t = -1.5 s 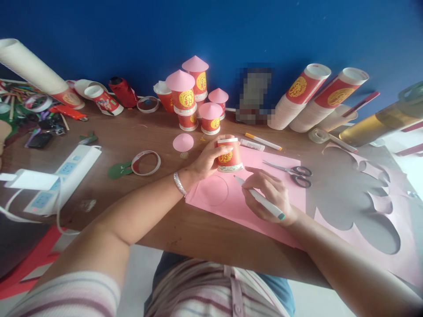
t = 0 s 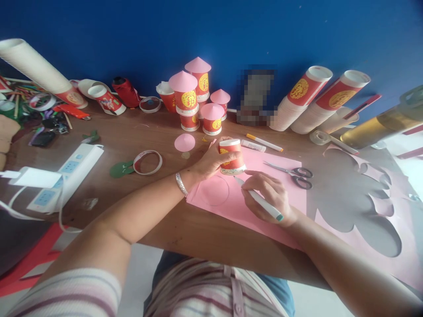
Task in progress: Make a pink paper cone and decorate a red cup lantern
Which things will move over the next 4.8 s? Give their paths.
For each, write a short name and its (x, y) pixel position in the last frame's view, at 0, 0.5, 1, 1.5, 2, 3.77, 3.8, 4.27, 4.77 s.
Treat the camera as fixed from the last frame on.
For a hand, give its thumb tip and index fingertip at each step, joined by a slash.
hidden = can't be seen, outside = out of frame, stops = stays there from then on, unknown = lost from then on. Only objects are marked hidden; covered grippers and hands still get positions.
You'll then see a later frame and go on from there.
white marker with teal end: (262, 202) (264, 204) (264, 203) (265, 201) (263, 199) (265, 174) (264, 174) (261, 179) (259, 180)
left hand: (243, 154)/(233, 148) (241, 150)/(236, 145) (242, 149)/(239, 149) (243, 150)/(240, 150) (243, 151)/(239, 151) (235, 141)/(240, 144) (234, 140)/(240, 143) (234, 142)/(241, 139) unknown
right hand: (247, 189)/(244, 193) (248, 189)/(244, 191) (248, 186)/(246, 189) (250, 184)/(247, 188) (249, 183)/(246, 186) (254, 174)/(250, 168) (253, 173)/(250, 167) (255, 172)/(250, 174) (253, 173)/(248, 175)

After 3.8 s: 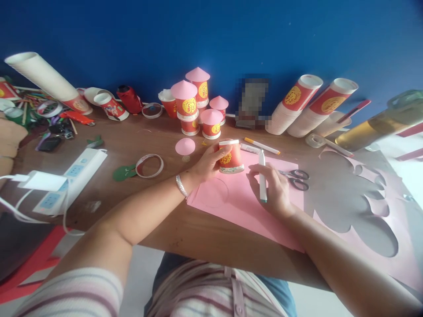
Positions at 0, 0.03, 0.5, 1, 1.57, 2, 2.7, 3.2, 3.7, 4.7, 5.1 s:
red paper cup with decorated rim: (230, 157) (231, 156) (233, 158) (232, 158) (232, 158) (230, 157) (231, 161) (229, 162) (217, 167) (217, 160) (232, 156)
white marker with teal end: (262, 176) (262, 176) (259, 180) (257, 181) (259, 181) (258, 179) (253, 178) (252, 178) (249, 180) (256, 183) (258, 178)

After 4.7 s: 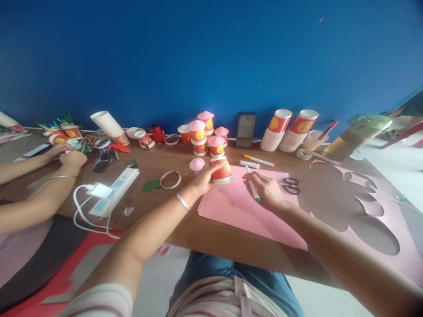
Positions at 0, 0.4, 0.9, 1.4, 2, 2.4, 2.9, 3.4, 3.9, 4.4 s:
red paper cup with decorated rim: (221, 170) (232, 167) (235, 170) stops
left hand: (223, 162)/(226, 162) (234, 158)/(238, 160) (238, 167)/(242, 165) (234, 165)/(241, 164) (234, 164)/(238, 165) (238, 167)/(241, 169) (237, 167)/(241, 165) (236, 167)/(240, 165) (232, 169)/(237, 161) (238, 168)/(240, 167)

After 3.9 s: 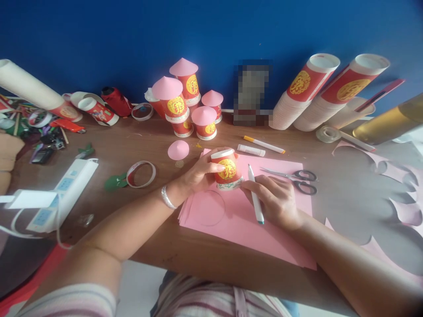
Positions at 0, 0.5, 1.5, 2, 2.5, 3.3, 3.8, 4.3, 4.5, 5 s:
white marker with teal end: (255, 195) (254, 200) (260, 222) (257, 221) (256, 218) (259, 227) (259, 208) (254, 201) (249, 205) (257, 201)
left hand: (224, 166)/(233, 152) (234, 167)/(237, 162) (232, 168)/(236, 160) (235, 170)/(238, 161) (235, 170)/(235, 164) (235, 170)/(236, 160) (230, 164)/(232, 162) (225, 159)/(233, 155) (228, 159)/(228, 163) (224, 157)/(234, 152)
right hand: (247, 187)/(243, 185) (248, 189)/(242, 188) (244, 205)/(239, 202) (242, 201)/(242, 205) (242, 201)/(240, 204) (243, 207)/(241, 212) (247, 198)/(241, 196) (247, 195)/(238, 190) (245, 199)/(234, 196) (247, 194)/(240, 187)

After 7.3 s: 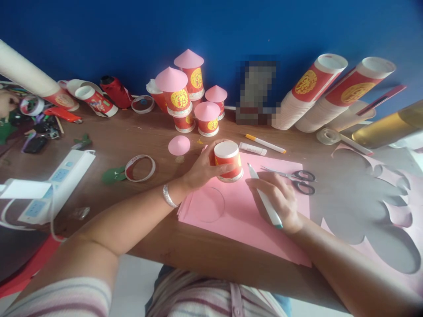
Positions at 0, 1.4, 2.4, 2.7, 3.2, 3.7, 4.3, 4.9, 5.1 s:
red paper cup with decorated rim: (228, 161) (234, 172) stops
white marker with teal end: (266, 199) (273, 163) (263, 163) (260, 163) stops
white marker with yellow end: (266, 144) (266, 144) (266, 144) (266, 144) (266, 144) (259, 139) (259, 138) (263, 136) (271, 129)
teal marker cap: hidden (210, 156) (239, 153) (237, 153) (242, 154) stops
yellow marker cap: (251, 137) (251, 137) (251, 137) (251, 137) (251, 137) (249, 135) (249, 134) (254, 130) (260, 120)
left hand: (238, 167)/(233, 148) (207, 157)/(208, 156) (235, 152)/(235, 152) (234, 154)/(232, 153) (236, 151)/(237, 153) (233, 138)/(240, 134) (239, 113)/(258, 96) (236, 117)/(256, 106) (242, 126)/(251, 118)
right hand: (254, 187)/(247, 179) (267, 161)/(259, 160) (263, 163)/(255, 161) (256, 161)/(250, 161) (273, 146)/(268, 142) (271, 144)/(269, 143) (272, 143)/(268, 143) (273, 142)/(273, 143) (286, 141)/(282, 139)

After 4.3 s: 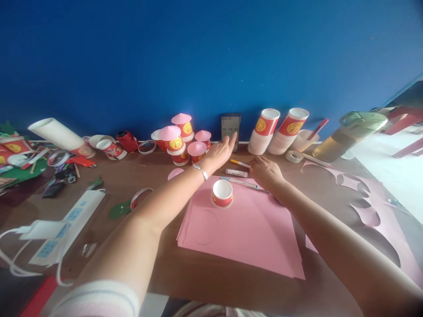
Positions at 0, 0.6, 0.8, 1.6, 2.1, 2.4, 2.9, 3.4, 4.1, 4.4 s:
white marker with yellow end: (242, 164) (244, 162) (246, 157) (248, 215) (253, 198) (250, 196) (246, 199) (249, 201) (242, 202) (254, 210)
yellow marker cap: (234, 161) (236, 158) (236, 152) (218, 218) (207, 183) (204, 184) hidden hidden (201, 188) (201, 188)
left hand: (222, 148)/(234, 135) (220, 151)/(233, 142) (223, 158)/(229, 151) (214, 223)/(213, 220) (201, 185)/(204, 185) (200, 185)/(204, 183) (227, 212)/(222, 180) (222, 191)/(225, 184) (227, 207)/(231, 184) (232, 206)/(229, 190)
right hand: (252, 167)/(251, 167) (253, 166)/(254, 166) (257, 165)/(256, 163) (239, 224)/(223, 223) (244, 200)/(237, 195) (242, 196)/(236, 193) (238, 198)/(232, 191) (240, 198)/(237, 193) (230, 208)/(231, 190) (246, 203)/(238, 195)

